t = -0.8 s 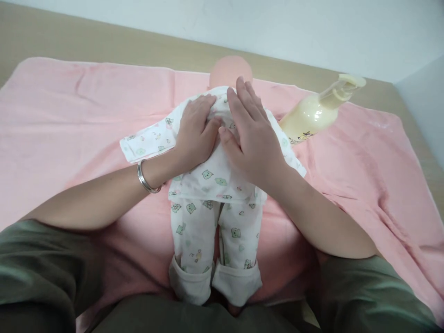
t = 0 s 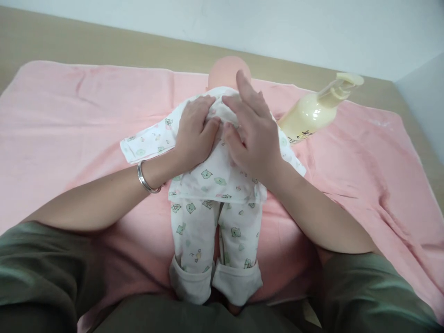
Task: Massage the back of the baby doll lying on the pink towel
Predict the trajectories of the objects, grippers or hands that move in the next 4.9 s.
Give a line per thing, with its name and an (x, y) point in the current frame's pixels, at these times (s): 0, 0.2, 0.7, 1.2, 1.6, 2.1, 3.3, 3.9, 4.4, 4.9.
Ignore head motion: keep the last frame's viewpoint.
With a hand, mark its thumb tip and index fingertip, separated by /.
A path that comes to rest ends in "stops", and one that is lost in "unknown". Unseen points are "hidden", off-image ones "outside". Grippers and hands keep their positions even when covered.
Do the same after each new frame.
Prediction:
right hand: (231, 122)/(215, 102) (226, 128)/(211, 109) (225, 129)/(213, 107) (403, 37)/outside (294, 61)/(293, 41) (297, 60)/(290, 89) (50, 179)/(127, 108) (122, 207)/(98, 113) (240, 88)/(231, 31) (224, 127)/(213, 96)

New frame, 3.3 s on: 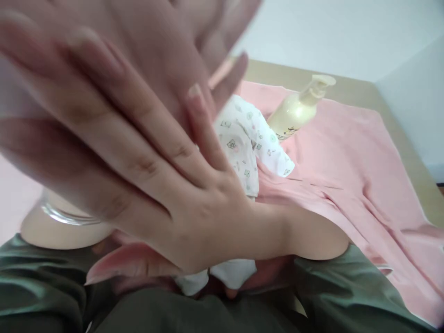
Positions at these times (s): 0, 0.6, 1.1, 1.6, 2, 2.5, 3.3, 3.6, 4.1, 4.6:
baby doll in white patterned pajamas: (229, 153) (229, 153) (229, 153) (214, 172) stops
right hand: (67, 163)/(128, 106) (126, 192)/(105, 110) (227, 88)/(219, 40) (218, 125)/(207, 97) (212, 135)/(208, 110) (209, 138)/(212, 110) (212, 128)/(203, 104) (219, 114)/(219, 92) (218, 123)/(221, 106) (222, 123)/(223, 116)

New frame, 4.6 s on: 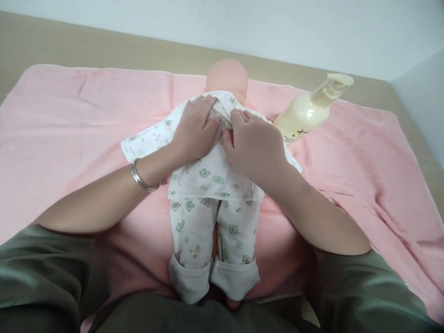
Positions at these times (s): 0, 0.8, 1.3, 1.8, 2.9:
right hand: (226, 125)/(227, 117) (222, 126)/(226, 121) (224, 114)/(231, 104) (227, 117)/(232, 122) (223, 129)/(224, 111)

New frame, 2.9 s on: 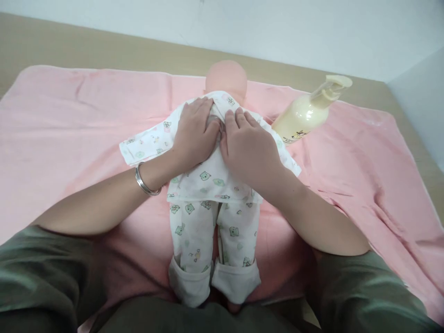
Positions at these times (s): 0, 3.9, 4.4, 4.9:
left hand: (215, 115)/(224, 103) (213, 114)/(218, 111) (218, 111)/(220, 108) (232, 94)/(228, 76)
right hand: (223, 130)/(223, 112) (222, 127)/(213, 103) (222, 126)/(210, 111) (383, 34)/outside

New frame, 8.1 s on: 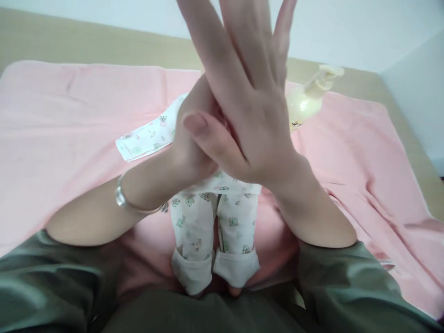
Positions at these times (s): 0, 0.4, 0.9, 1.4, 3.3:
baby doll in white patterned pajamas: (216, 183) (216, 168) stops
right hand: (187, 73)/(171, 10) (209, 105)/(200, 80) (209, 132)/(203, 105) (207, 134)/(199, 106) (223, 122)/(224, 107)

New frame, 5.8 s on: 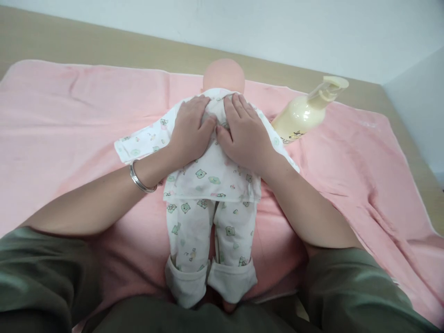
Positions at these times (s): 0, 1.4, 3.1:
right hand: (220, 126)/(224, 99) (213, 133)/(224, 108) (222, 128)/(209, 98)

